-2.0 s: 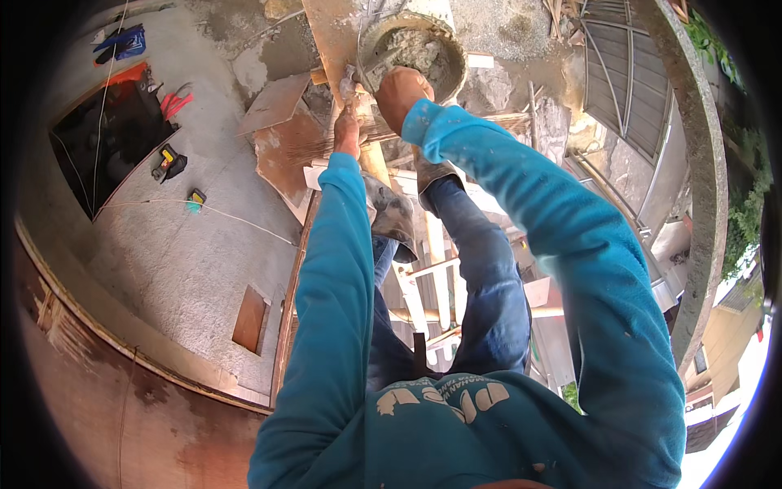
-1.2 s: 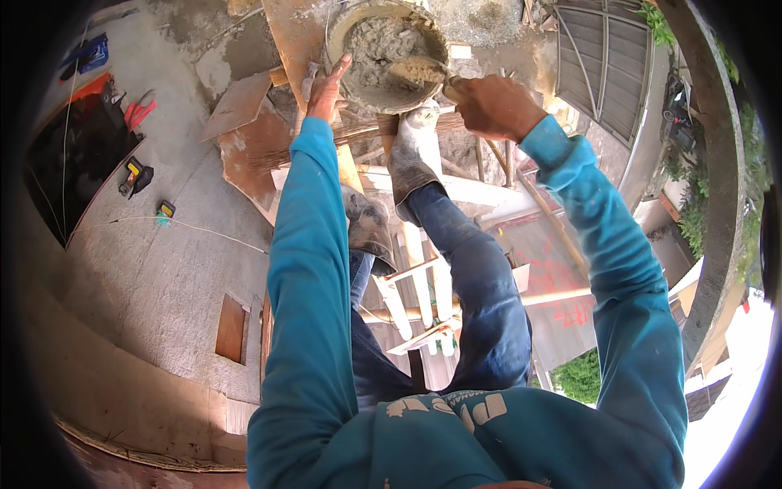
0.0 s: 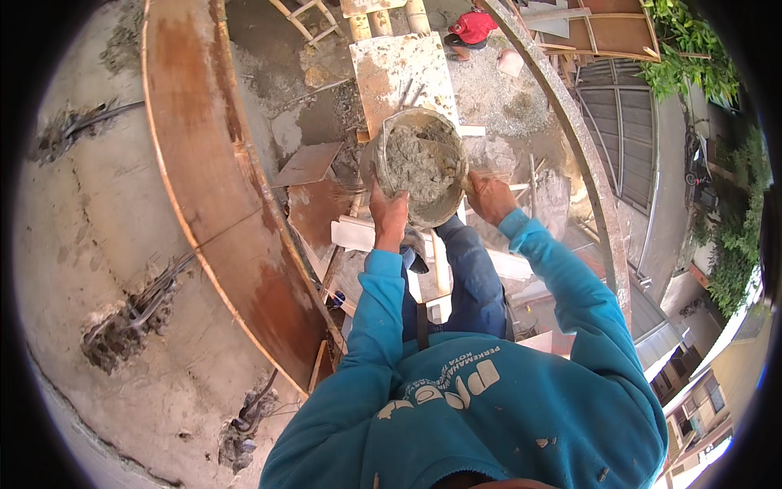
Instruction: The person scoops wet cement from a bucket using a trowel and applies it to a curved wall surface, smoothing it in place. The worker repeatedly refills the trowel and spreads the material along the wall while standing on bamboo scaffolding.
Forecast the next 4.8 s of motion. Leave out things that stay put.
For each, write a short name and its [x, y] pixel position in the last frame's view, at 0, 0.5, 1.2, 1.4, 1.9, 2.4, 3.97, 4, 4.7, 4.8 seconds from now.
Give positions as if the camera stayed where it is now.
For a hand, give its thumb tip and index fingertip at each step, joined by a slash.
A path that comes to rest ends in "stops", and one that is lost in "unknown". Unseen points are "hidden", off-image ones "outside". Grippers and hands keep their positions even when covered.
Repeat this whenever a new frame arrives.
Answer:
round cement-coated bucket: [419, 166] [376, 232] [344, 255] [352, 247] [347, 267] [349, 295] [337, 282] [339, 275] [352, 280] [360, 283]
steel trowel with wooden handle: [461, 175] [434, 216] [364, 266] [161, 244] [94, 239] [452, 121] [464, 272] [463, 278] [80, 134] [54, 182]
left hand: [405, 191]/[381, 170] [390, 211]/[354, 182] [386, 202]/[343, 184] [393, 197]/[351, 180] [385, 207]/[345, 189] [384, 225]/[349, 193] [381, 220]/[344, 194] [384, 215]/[344, 190] [393, 219]/[359, 196] [394, 218]/[354, 189]
right hand: [468, 191]/[474, 183] [442, 253]/[448, 236] [447, 339]/[442, 316] [243, 320]/[238, 268] [221, 339]/[203, 254] [546, 182]/[530, 145] [500, 333]/[497, 303] [504, 340]/[501, 312] [117, 188]/[119, 147] [109, 240]/[119, 184]

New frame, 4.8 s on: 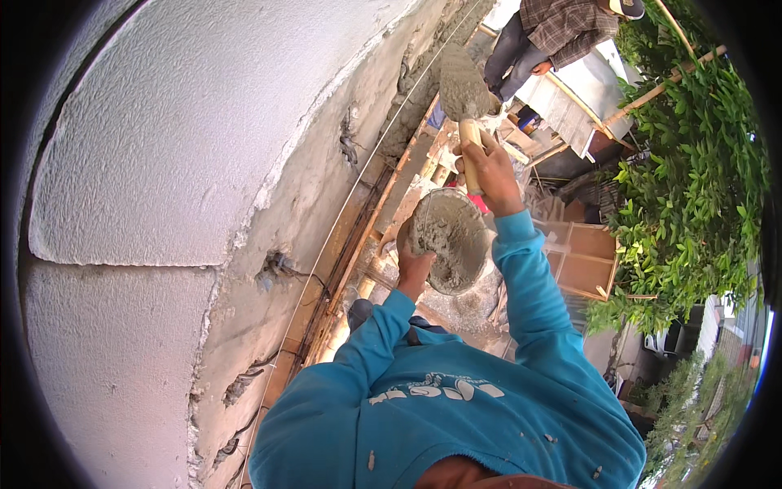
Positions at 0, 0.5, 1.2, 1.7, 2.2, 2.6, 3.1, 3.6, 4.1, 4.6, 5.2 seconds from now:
round cement-coated bucket: [447, 241] [458, 232] [462, 222] [446, 226] [449, 224] [436, 233] [439, 235] [455, 222] [464, 219] [463, 216] [443, 216]
steel trowel with wooden handle: [466, 108] [503, 235] [477, 267] [452, 267] [468, 261] [485, 173] [473, 78] [502, 223] [504, 242] [463, 254] [465, 254]
left hand: [433, 253]/[417, 231] [437, 243]/[426, 221] [430, 232]/[425, 208] [410, 234]/[404, 214] [421, 233]/[404, 215] [421, 244]/[407, 227] [420, 248]/[413, 234] [427, 232]/[416, 212] [434, 235]/[423, 204] [423, 223]/[423, 203] [413, 224]/[403, 214]
right hand: [464, 142]/[461, 136] [512, 275]/[513, 256] [498, 302]/[488, 289] [467, 307]/[458, 290] [479, 305]/[470, 286] [496, 215]/[483, 201] [467, 109]/[461, 104] [509, 270]/[514, 244] [515, 277]/[517, 271] [468, 298]/[465, 277] [466, 300]/[467, 277]

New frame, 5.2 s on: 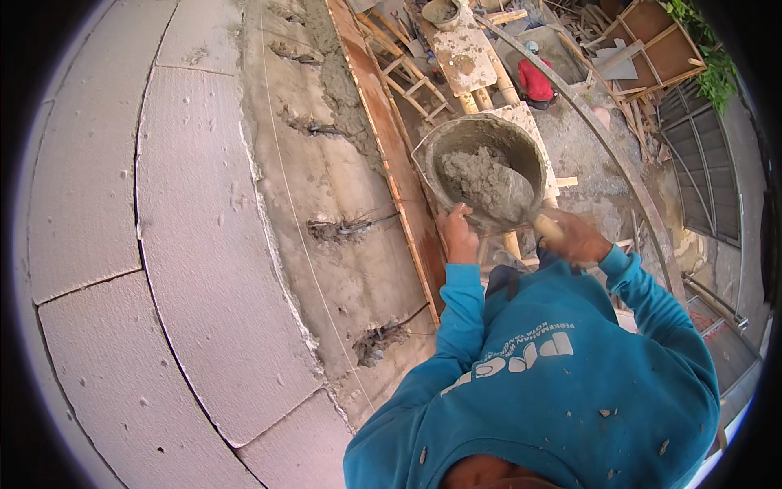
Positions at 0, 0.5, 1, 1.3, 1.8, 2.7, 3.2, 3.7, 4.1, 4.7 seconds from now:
round cement-coated bucket: [483, 171] [482, 187] [489, 215] [483, 221] [508, 210] [507, 199] [506, 194] [485, 196] [506, 183] [494, 178]
steel trowel with wooden handle: [516, 202] [496, 166] [413, 101] [345, 50] [343, 41] [362, 84] [356, 124] [472, 111] [539, 166] [526, 216]
left hand: [463, 205]/[453, 201] [470, 214]/[461, 208] [483, 231]/[474, 227] [486, 237]/[476, 234] [500, 238]/[488, 231] [501, 224]/[487, 216] [501, 219]/[489, 212] [480, 226]/[468, 219] [493, 221]/[460, 199] [474, 218]/[456, 204]
right hand: [547, 244]/[536, 219] [525, 219]/[508, 192] [425, 149]/[422, 119] [329, 93]/[355, 61] [364, 62]/[366, 52] [402, 81]/[393, 78] [384, 105]/[374, 106] [567, 133]/[516, 100] [572, 198]/[566, 188] [569, 253]/[555, 229]

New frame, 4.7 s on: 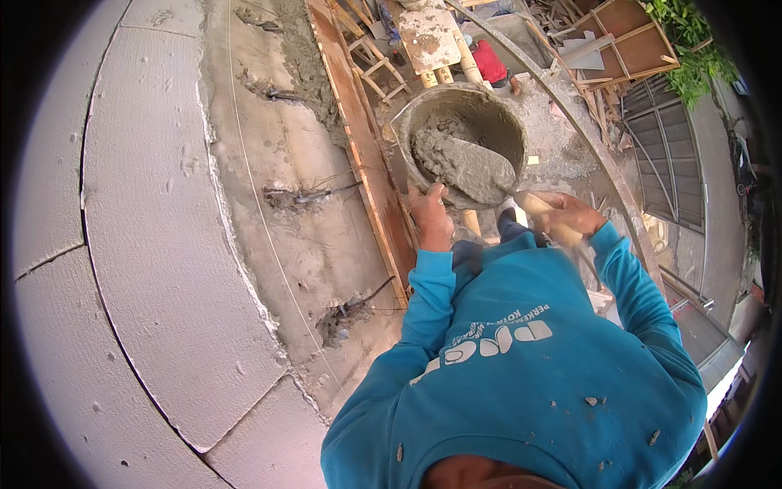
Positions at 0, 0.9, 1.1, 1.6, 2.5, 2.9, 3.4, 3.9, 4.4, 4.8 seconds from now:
round cement-coated bucket: [461, 145] [442, 165] [466, 166] [465, 175] [469, 176] [475, 177] [474, 174] [477, 177] [471, 141] [468, 135]
steel trowel with wooden handle: [495, 183] [466, 89] [397, 91] [315, 103] [296, 108] [341, 60] [317, 86] [374, 102] [493, 110] [487, 99]
left hand: [440, 185]/[420, 171] [431, 196]/[413, 192] [448, 200]/[432, 186] [430, 210]/[434, 199] [436, 210]/[435, 200] [442, 202]/[440, 194] [446, 207]/[437, 196] [457, 193]/[445, 184] [456, 171]/[438, 157] [441, 170]/[422, 152]
right hand: [541, 221]/[525, 197] [471, 168]/[469, 126] [377, 138]/[403, 104] [316, 148]/[324, 124] [309, 148]/[300, 136] [341, 119]/[351, 86] [332, 146]/[342, 105] [413, 163]/[406, 117] [538, 149]/[521, 126] [546, 137]/[517, 110]

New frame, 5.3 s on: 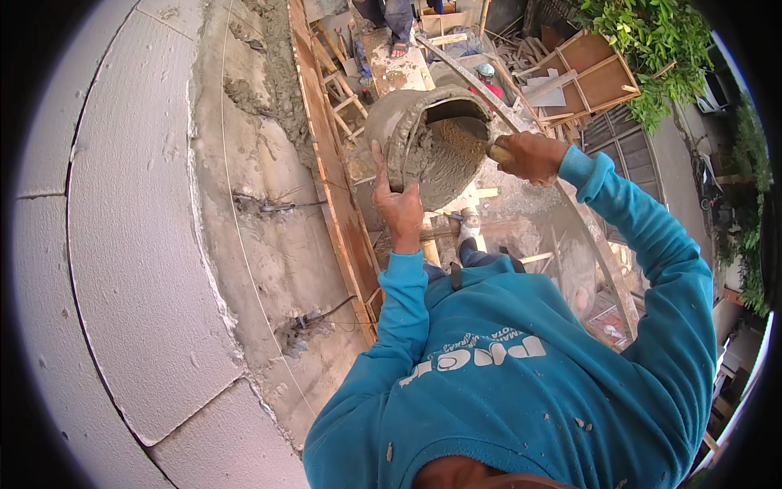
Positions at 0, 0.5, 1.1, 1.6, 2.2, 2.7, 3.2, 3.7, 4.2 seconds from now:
round cement-coated bucket: [428, 147] [438, 148] [419, 167] [423, 166] [423, 138] [411, 134] [410, 136] [416, 122] [427, 110]
steel trowel with wooden handle: [470, 139] [451, 181] [350, 111] [318, 54] [456, 143] [425, 148] [442, 113] [445, 108] [463, 120]
left hand: [416, 181]/[377, 140] [407, 179]/[394, 169] [410, 187]/[395, 182] [411, 193]/[396, 188] [400, 169]/[387, 161] [382, 164]/[365, 151] [378, 161]/[361, 144] [387, 149]/[360, 122] [402, 138]/[378, 97]
right hand: [508, 171]/[502, 159] [479, 224]/[466, 203] [377, 130]/[374, 130] [351, 66]/[348, 68] [505, 172]/[481, 151] [469, 178]/[462, 166] [487, 163]/[465, 132] [477, 167]/[462, 131] [481, 162]/[473, 141]

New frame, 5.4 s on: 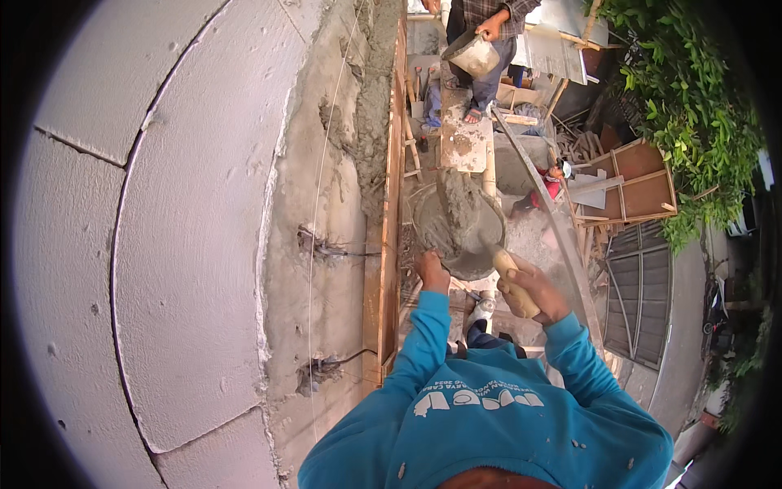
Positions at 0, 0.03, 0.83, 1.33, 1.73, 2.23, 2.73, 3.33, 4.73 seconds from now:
round cement-coated bucket: [458, 230] [460, 235] [475, 270] [477, 284] [486, 278] [481, 277] [483, 287] [487, 282] [472, 251]
steel trowel with wooden handle: [478, 231] [480, 220] [410, 58] [413, 71] [421, 75] [409, 76] [402, 83] [412, 133] [497, 264]
left hand: [435, 252]/[436, 250] [438, 255]/[439, 253] [456, 286]/[448, 274] [459, 303]/[450, 287] [467, 292]/[457, 279] [464, 291]/[455, 280] [465, 303]/[453, 287] [468, 295]/[448, 275] [439, 270]/[435, 266]
right hand: [510, 272]/[496, 252] [506, 257]/[493, 238] [417, 86]/[419, 71] [436, 94]/[426, 79] [436, 111]/[435, 92] [432, 119]/[424, 98] [425, 124]/[417, 103] [457, 171]/[436, 150] [512, 309]/[508, 286]

